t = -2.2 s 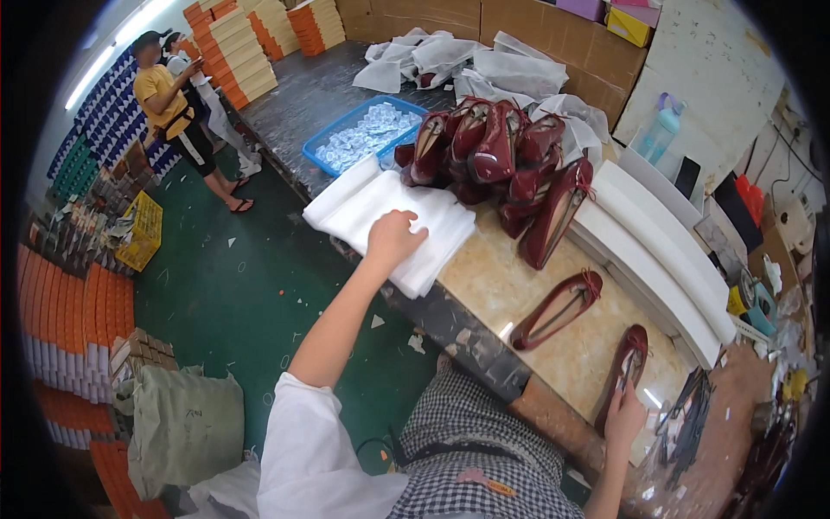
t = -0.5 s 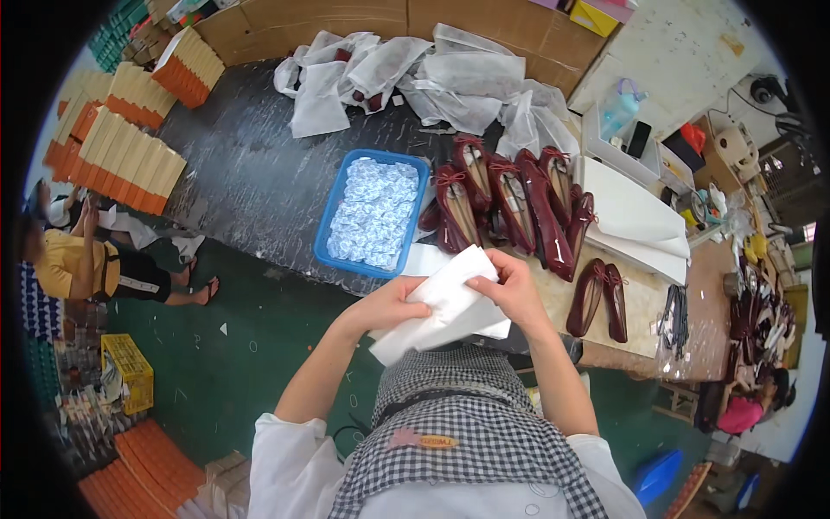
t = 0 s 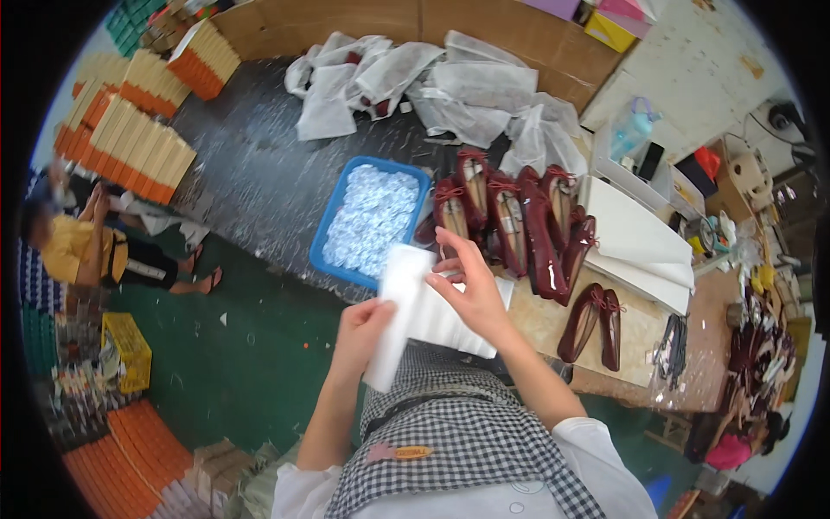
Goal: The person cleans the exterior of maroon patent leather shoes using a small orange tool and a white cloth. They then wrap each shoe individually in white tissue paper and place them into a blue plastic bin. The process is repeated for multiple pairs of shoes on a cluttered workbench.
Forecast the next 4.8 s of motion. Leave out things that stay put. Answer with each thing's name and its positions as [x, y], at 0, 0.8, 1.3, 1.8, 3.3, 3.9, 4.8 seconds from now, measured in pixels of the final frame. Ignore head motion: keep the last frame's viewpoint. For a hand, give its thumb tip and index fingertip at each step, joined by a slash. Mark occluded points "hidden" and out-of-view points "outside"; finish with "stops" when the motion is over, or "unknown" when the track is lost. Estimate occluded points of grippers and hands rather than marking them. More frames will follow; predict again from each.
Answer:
maroon patent shoe: [541, 234] [546, 233] [460, 283] hidden hidden hidden hidden
maroon patent shoe: [507, 226] [507, 226] [507, 226] [507, 226] [446, 282] hidden hidden
bunch of white fabric bags: [397, 315] [408, 270] [414, 242] [393, 264] [408, 233] [325, 245] [346, 241]
white fabric bag: hidden hidden hidden hidden hidden [381, 195] [329, 145]
left hand: [391, 303]/[401, 306] [396, 251]/[393, 249] [434, 275]/[436, 268] [370, 223]/[374, 235] [415, 250]/[411, 251] [305, 216]/[311, 225] [357, 231]/[357, 230]
right hand: [434, 277]/[443, 250] [553, 278]/[560, 265] [480, 324]/[481, 298] [467, 260]/[470, 250] [456, 287]/[452, 260] [463, 213]/[468, 209] [461, 267]/[469, 240]

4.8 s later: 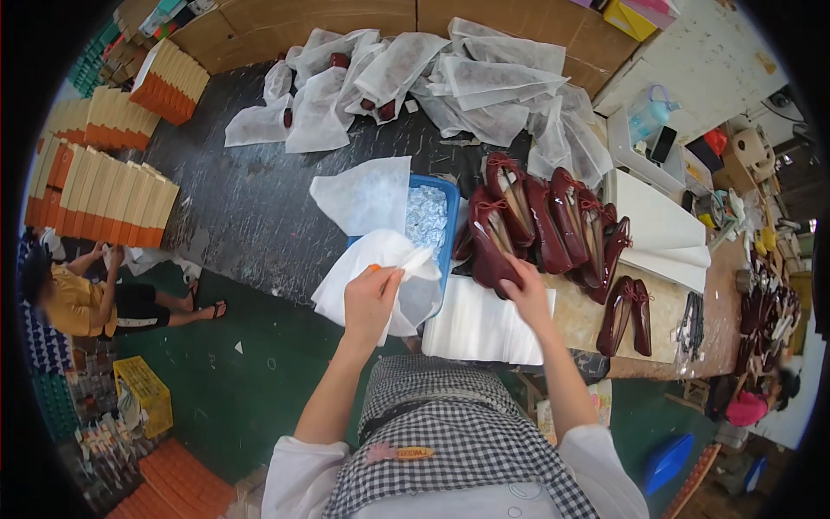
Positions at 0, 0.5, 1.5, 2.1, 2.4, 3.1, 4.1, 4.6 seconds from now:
maroon patent shoe: [493, 243] [337, 115] hidden hidden hidden hidden hidden hidden
maroon patent shoe: [510, 199] [510, 199] [438, 269] hidden hidden hidden hidden hidden
maroon patent shoe: [545, 227] [545, 227] [545, 227] [545, 227] [545, 227] [416, 168] hidden hidden
maroon patent shoe: [568, 217] [568, 217] [568, 217] [568, 217] [568, 217] [568, 217] [475, 279] hidden
bunch of white fabric bags: [376, 279] [347, 294] [386, 256] [379, 270] [429, 280] [395, 247] [418, 248] [404, 271]
left hand: [394, 274]/[393, 272] [321, 293]/[325, 291] [403, 289]/[400, 288] [393, 261]/[395, 264] [403, 258]/[412, 269] [395, 264]/[397, 263] [442, 269]/[441, 269] [372, 253]/[375, 265]
right hand: [502, 287]/[505, 257] [362, 252]/[360, 224] [417, 268]/[407, 247] [527, 244]/[538, 235] [493, 276]/[493, 273] [428, 225]/[431, 202] [462, 274]/[451, 250] [496, 249]/[504, 236]

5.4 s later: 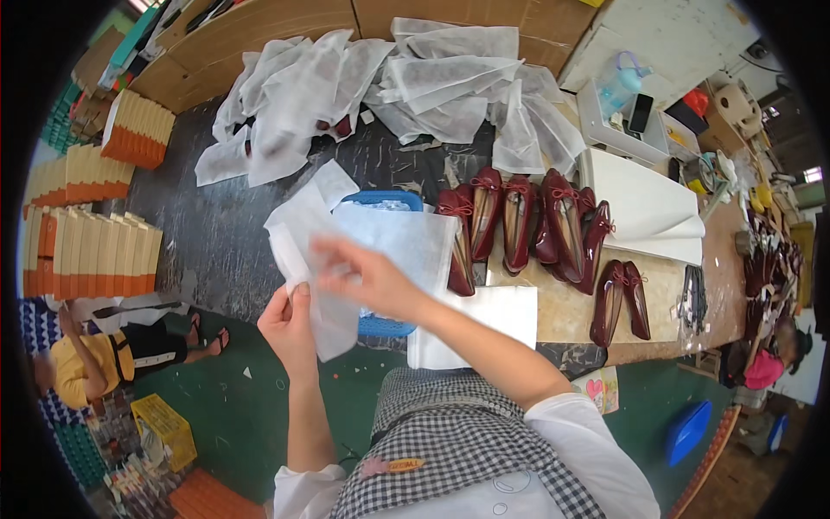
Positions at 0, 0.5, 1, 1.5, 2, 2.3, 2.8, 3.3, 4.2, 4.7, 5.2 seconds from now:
maroon patent shoe: [516, 223] [512, 224] [363, 252] [347, 295] hidden hidden hidden hidden hidden hidden hidden
maroon patent shoe: [562, 224] [562, 224] [562, 224] [562, 224] [562, 224] [562, 224] [562, 224] [562, 224] [471, 281] [296, 38] [296, 38]
bunch of white fabric bags: [315, 279] [342, 290] [347, 321] [318, 261] [281, 65] [281, 65] hidden hidden hidden hidden hidden
white fabric bag: [315, 192] [315, 192] [315, 192] [315, 192] [298, 209] [388, 188] [406, 292] [434, 252] [371, 216] [319, 76] [319, 76]
white fabric bag: [402, 247] [402, 247] [402, 247] [402, 247] [402, 247] [402, 247] [402, 247] [402, 247] [402, 247] [377, 250] [381, 250]
left hand: [314, 288]/[320, 288] [392, 270]/[388, 267] [369, 276]/[384, 277] [359, 271]/[361, 272] [323, 214]/[313, 198] [411, 269]/[418, 252] [345, 271]/[376, 274] [427, 275]/[433, 280] [430, 248]/[423, 247] [452, 277]/[435, 243] [421, 259]/[424, 258]
right hand: [338, 296]/[333, 280] [512, 256]/[521, 226] [432, 307]/[429, 265] [439, 331]/[418, 299] [336, 185]/[333, 170] [405, 225]/[382, 234] [439, 282]/[405, 244] [466, 351]/[460, 313] [505, 316]/[494, 276] [450, 221]/[435, 213] [474, 280]/[468, 271]

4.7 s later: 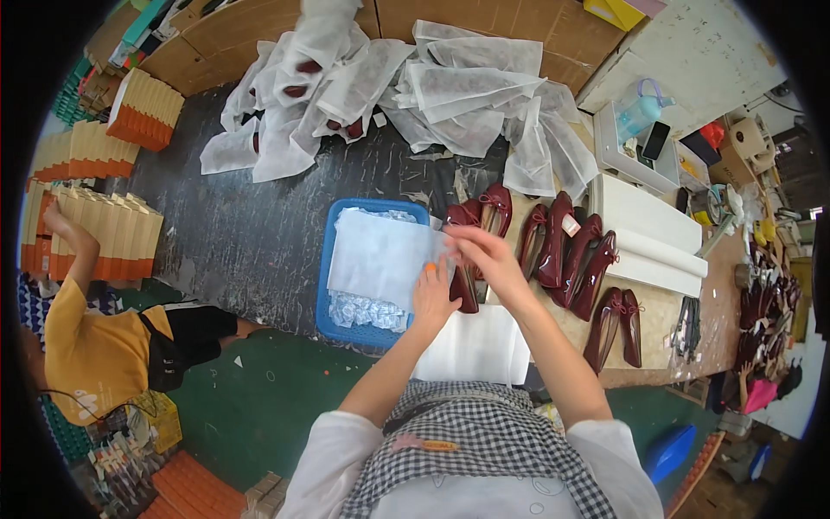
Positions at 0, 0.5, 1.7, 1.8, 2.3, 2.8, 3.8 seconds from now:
maroon patent shoe: [463, 266] [463, 266] [463, 266] [455, 265] [442, 376] hidden hidden
white fabric bag: [383, 257] [387, 257] [358, 308] [362, 304] [368, 299] [468, 78] hidden
left hand: [455, 292]/[442, 256] [426, 271]/[429, 270] [380, 285]/[386, 279] [380, 282]/[386, 278] [423, 322]/[422, 316] [372, 340]/[374, 326] [430, 303]/[429, 294]
right hand: [462, 243]/[448, 232] [477, 299]/[472, 289] [461, 287]/[467, 268] [446, 293]/[457, 272] [474, 369]/[466, 344] [437, 287]/[445, 298] [476, 376]/[474, 372]

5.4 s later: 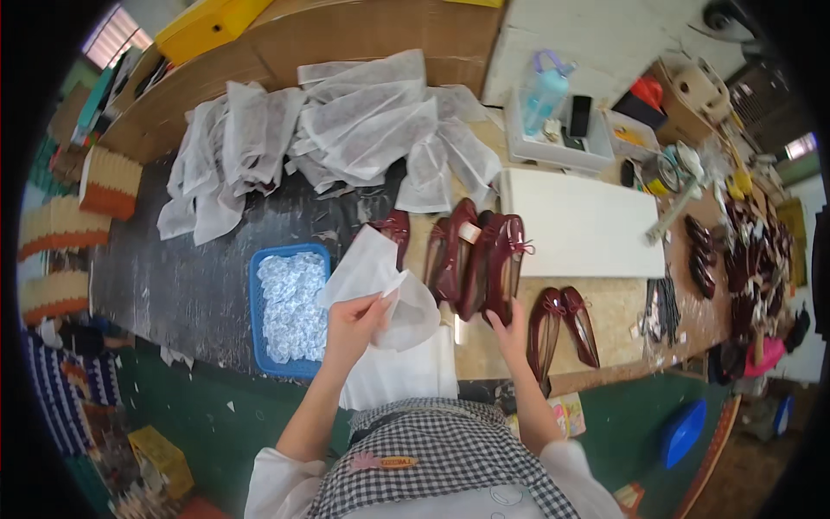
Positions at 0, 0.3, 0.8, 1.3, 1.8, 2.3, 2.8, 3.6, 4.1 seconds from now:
maroon patent shoe: [503, 269] [409, 339] hidden hidden hidden hidden hidden hidden hidden
maroon patent shoe: [394, 236] [394, 236] [394, 236] [394, 236] [394, 236] [394, 236] [394, 236] [352, 310] [298, 146]
white fabric bag: [379, 288] [346, 296] [212, 168] hidden hidden hidden hidden hidden hidden
bunch of white fabric bags: hidden hidden hidden [391, 365] [395, 367] [328, 363] [296, 350] [310, 339] [297, 342]
left hand: [386, 304]/[390, 307] [392, 334]/[392, 322] [402, 366]/[386, 359] [434, 369]/[421, 367] [440, 358]/[433, 358] [306, 348]/[313, 359] [282, 345]/[274, 361] [304, 322]/[298, 315] [287, 331]/[290, 343]
right hand: [489, 316]/[502, 299] [439, 366]/[424, 342] [418, 328]/[409, 317] [468, 370]/[466, 359] [452, 379]/[448, 361] [467, 368]/[463, 351] [349, 329]/[361, 308] [419, 340]/[402, 323] [304, 332]/[308, 328]

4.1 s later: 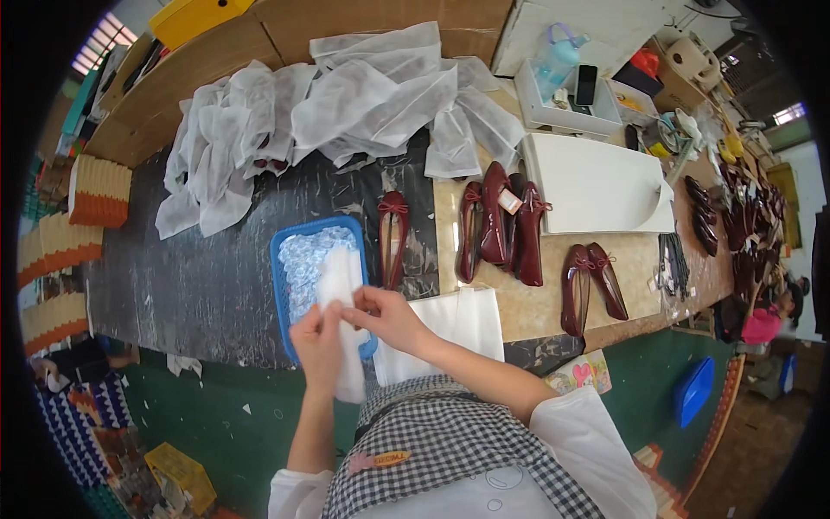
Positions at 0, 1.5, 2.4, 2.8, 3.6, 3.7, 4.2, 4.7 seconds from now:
maroon patent shoe: [528, 234] [499, 208] [364, 60] [364, 60] hidden hidden hidden hidden
maroon patent shoe: [511, 227] [511, 227] [511, 227] [493, 211] [381, 82] stops
maroon patent shoe: [468, 231] [468, 231] [468, 231] [468, 231] [468, 231] [461, 228] [407, 326] [367, 99]
bunch of white fabric bags: [344, 318] [381, 290] [368, 300] [377, 286] [355, 304] [359, 309] [345, 285] [348, 317]
left hand: [336, 306]/[339, 319] [369, 277]/[354, 292] [339, 282]/[326, 304] [371, 266]/[357, 281] [333, 292]/[330, 308] [345, 288]/[339, 303] [377, 297]/[369, 307] [327, 301]/[326, 317]
right hand: [354, 305]/[356, 301] [497, 245]/[509, 233] [453, 267]/[454, 264] [480, 254]/[488, 240] [418, 280]/[418, 270] [447, 262]/[456, 245] [423, 333]/[410, 306] [387, 296]/[385, 288]

